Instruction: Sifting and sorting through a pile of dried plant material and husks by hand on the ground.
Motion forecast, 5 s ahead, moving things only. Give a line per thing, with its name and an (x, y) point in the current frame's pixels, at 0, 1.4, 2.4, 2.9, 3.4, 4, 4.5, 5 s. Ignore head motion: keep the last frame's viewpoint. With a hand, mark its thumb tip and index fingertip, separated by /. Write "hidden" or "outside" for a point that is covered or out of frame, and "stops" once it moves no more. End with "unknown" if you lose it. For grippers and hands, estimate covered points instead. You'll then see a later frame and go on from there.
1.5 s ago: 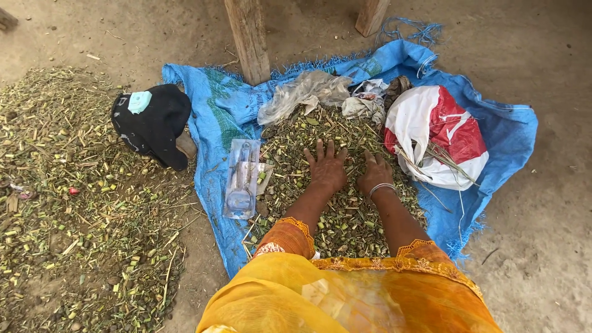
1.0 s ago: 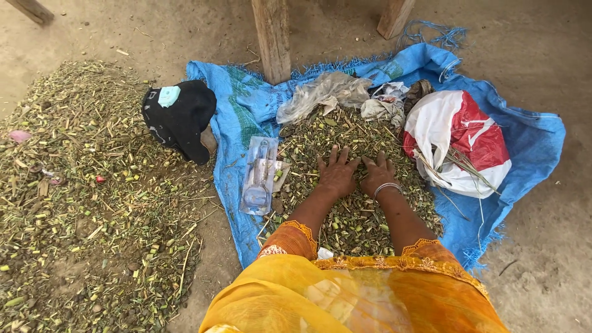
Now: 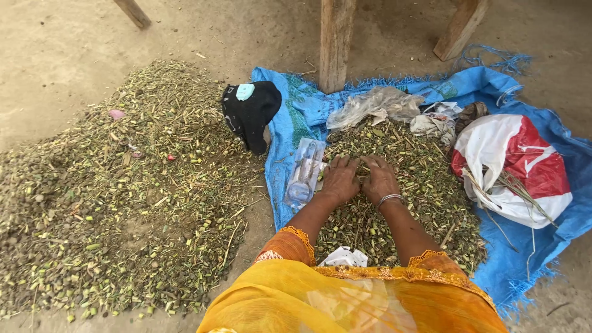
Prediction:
left hand: (354, 182)/(357, 158) (201, 203)/(190, 184) (190, 171)/(166, 151) (193, 168)/(171, 142) (193, 171)/(172, 147) (189, 192)/(183, 177) (172, 208)/(169, 188) (174, 189)/(182, 183)
right hand: (372, 181)/(363, 157) (208, 197)/(194, 179) (194, 172)/(185, 145) (192, 170)/(177, 140) (194, 171)/(177, 146) (195, 188)/(186, 179) (223, 184)/(212, 171) (192, 177)/(192, 184)

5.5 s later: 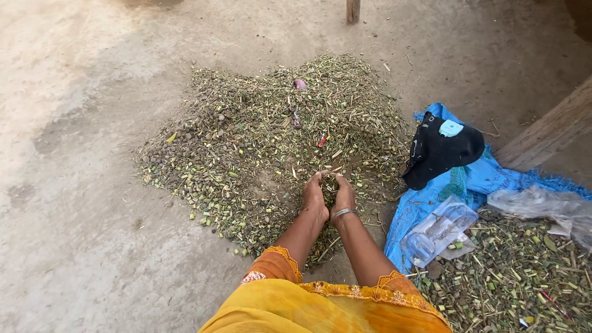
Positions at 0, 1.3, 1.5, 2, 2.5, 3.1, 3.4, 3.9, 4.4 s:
handful of dried plant pieces and husks: (329, 189) (338, 191) (336, 189) (335, 187) (332, 184) (333, 182) (341, 182) stops
left hand: (317, 174)/(328, 171) (329, 177)/(331, 171) (347, 185)/(324, 173) (315, 171)/(330, 167) (310, 169)/(328, 167) (312, 169)/(329, 166) (333, 171)/(333, 165) (335, 178)/(335, 166) (337, 183)/(324, 171)
right hand: (338, 176)/(331, 174) (360, 186)/(349, 169) (365, 185)/(348, 167) (358, 185)/(350, 166) (337, 182)/(353, 165) (337, 181)/(353, 164) (348, 180)/(356, 162) (349, 178)/(354, 161) (351, 175)/(356, 162)

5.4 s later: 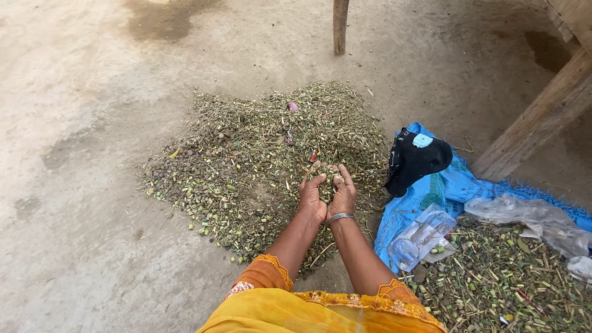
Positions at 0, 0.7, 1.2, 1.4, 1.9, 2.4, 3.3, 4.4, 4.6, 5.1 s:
left hand: (325, 176)/(317, 169) (323, 177)/(313, 172) (326, 180)/(319, 166) (325, 177)/(318, 168) (325, 174)/(316, 171) (317, 168)/(323, 160) (329, 174)/(320, 172) (308, 168)/(321, 164) (320, 167)/(324, 164) (317, 173)/(323, 159)
right hand: (336, 177)/(339, 164) (335, 178)/(340, 164) (331, 182)/(341, 163) (331, 184)/(342, 163) (329, 183)/(342, 162) (350, 178)/(344, 160) (353, 177)/(342, 159) (330, 185)/(342, 160) (333, 184)/(341, 160) (335, 181)/(341, 160)

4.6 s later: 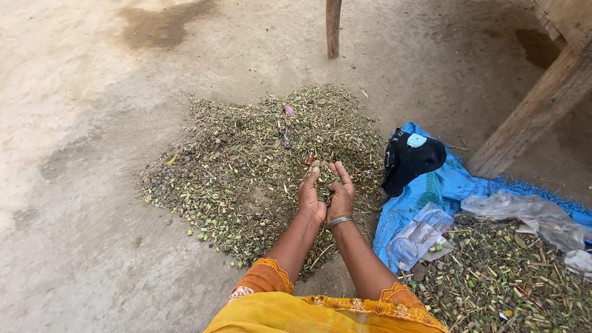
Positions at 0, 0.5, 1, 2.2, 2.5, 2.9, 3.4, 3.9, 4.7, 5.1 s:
left hand: (317, 169)/(321, 166) (314, 175)/(320, 161) (305, 169)/(321, 169) (312, 171)/(321, 158) (305, 167)/(321, 159) (308, 166)/(320, 157) (320, 181)/(321, 156) (302, 165)/(319, 157) (324, 180)/(321, 157) (310, 169)/(320, 155)
right hand: (330, 185)/(338, 162) (333, 183)/(338, 161) (323, 179)/(337, 163) (332, 183)/(338, 160) (318, 183)/(335, 158) (332, 175)/(338, 157) (335, 183)/(340, 156) (323, 186)/(337, 155) (344, 170)/(341, 158) (331, 184)/(341, 156)

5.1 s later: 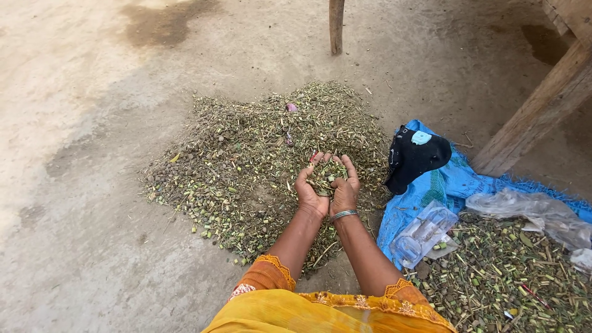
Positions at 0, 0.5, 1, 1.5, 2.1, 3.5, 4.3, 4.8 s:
right hand: (332, 182)/(343, 155) (332, 170)/(341, 156) (331, 180)/(342, 156) (333, 176)/(341, 156) (330, 178)/(342, 156) (336, 182)/(346, 156) (325, 179)/(341, 155) (330, 173)/(343, 157)

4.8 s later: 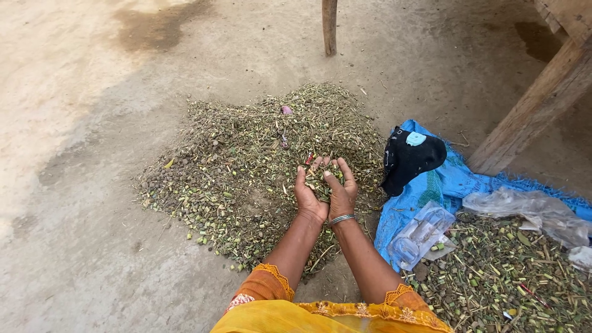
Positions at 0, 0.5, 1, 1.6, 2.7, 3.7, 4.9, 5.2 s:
handful of dried plant pieces and husks: (321, 180) (324, 179) (358, 191) (449, 222) (530, 273) hidden hidden hidden
left hand: (299, 168)/(320, 158) (301, 165)/(325, 155) (332, 174)/(358, 165) (425, 196)/(453, 196) (538, 246)/(530, 250) (429, 213)/(435, 204) (300, 183)/(301, 172) (300, 179)/(299, 169)
right hand: (325, 174)/(339, 158) (327, 177)/(341, 156) (379, 188)/(375, 168) (477, 225)/(473, 203) (551, 277)/(543, 269) (430, 215)/(433, 204) (304, 181)/(303, 170) (301, 177)/(300, 167)

